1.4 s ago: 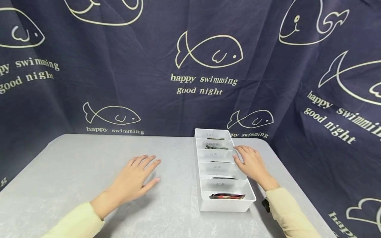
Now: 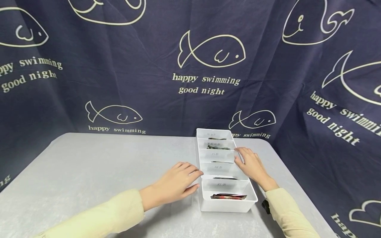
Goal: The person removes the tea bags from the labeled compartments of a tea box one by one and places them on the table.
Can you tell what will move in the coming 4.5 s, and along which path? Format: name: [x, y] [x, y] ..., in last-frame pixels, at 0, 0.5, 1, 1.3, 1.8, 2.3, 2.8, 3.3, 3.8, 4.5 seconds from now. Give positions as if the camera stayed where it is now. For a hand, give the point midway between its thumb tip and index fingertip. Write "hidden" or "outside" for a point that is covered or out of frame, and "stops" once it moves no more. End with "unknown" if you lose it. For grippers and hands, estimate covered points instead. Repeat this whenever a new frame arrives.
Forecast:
red and black tea bag: hidden hidden hidden hidden [229, 194] [228, 193] [225, 189] [224, 184] [214, 166] [191, 146]
left hand: [204, 180] [215, 187] [220, 192] [221, 194] [221, 195] [221, 192] [219, 185] [216, 177] [205, 159] [181, 141]

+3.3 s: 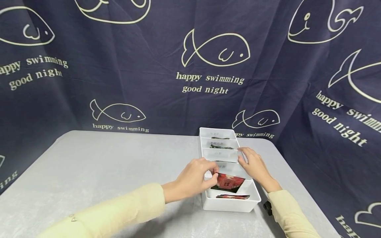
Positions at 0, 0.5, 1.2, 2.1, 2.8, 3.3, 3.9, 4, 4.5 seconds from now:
red and black tea bag: [228, 183] [219, 165] [197, 145] [188, 151] [186, 149] stops
left hand: [219, 177] [209, 159] [184, 140] [178, 147] [178, 144] [179, 142] [195, 152] [199, 156] [217, 178]

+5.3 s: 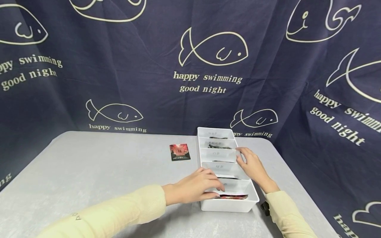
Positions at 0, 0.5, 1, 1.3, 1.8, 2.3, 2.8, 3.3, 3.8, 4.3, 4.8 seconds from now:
red and black tea bag: hidden hidden hidden [237, 195] [235, 196] [233, 193] [228, 184] [213, 162] [180, 149] [162, 151] [159, 151]
left hand: [225, 195] [225, 196] [229, 194] [233, 196] [230, 196] [229, 195] [226, 177] [210, 153] [177, 141] [160, 142] [157, 142]

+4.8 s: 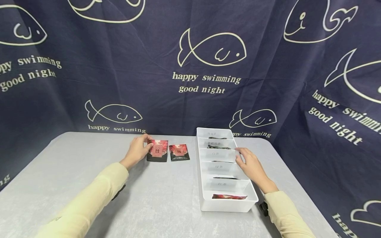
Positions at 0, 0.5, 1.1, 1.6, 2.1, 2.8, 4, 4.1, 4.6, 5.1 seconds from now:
red and black tea bag: [229, 197] [229, 197] [229, 197] [229, 197] [229, 197] [229, 196] [222, 189] [221, 187] [214, 168] [185, 150]
left hand: [155, 142] [155, 141] [164, 143] [184, 159] [207, 180] [219, 197] [214, 183] [213, 180] [205, 161] [178, 143]

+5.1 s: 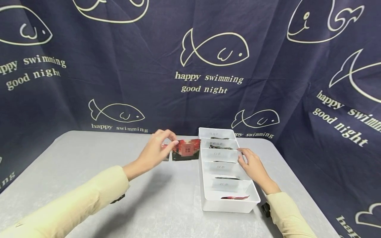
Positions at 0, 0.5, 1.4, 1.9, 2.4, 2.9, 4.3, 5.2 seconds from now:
red and black tea bag: [186, 149] [152, 144] [136, 149] [136, 149] [138, 152] stops
left hand: [180, 143] [147, 136] [131, 138] [132, 139] [134, 140] [145, 143] [213, 184] [230, 196]

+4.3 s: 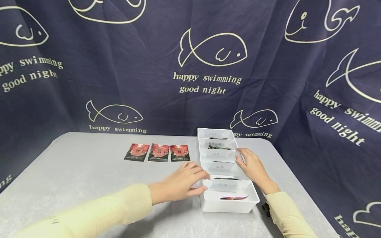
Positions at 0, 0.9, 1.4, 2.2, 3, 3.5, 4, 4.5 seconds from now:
red and black tea bag: [234, 198] [235, 198] [235, 196] [228, 186] [183, 151] [149, 149] [125, 146] [113, 150]
left hand: [212, 184] [229, 196] [228, 196] [223, 179] [177, 145] [144, 143] [118, 141] [106, 142]

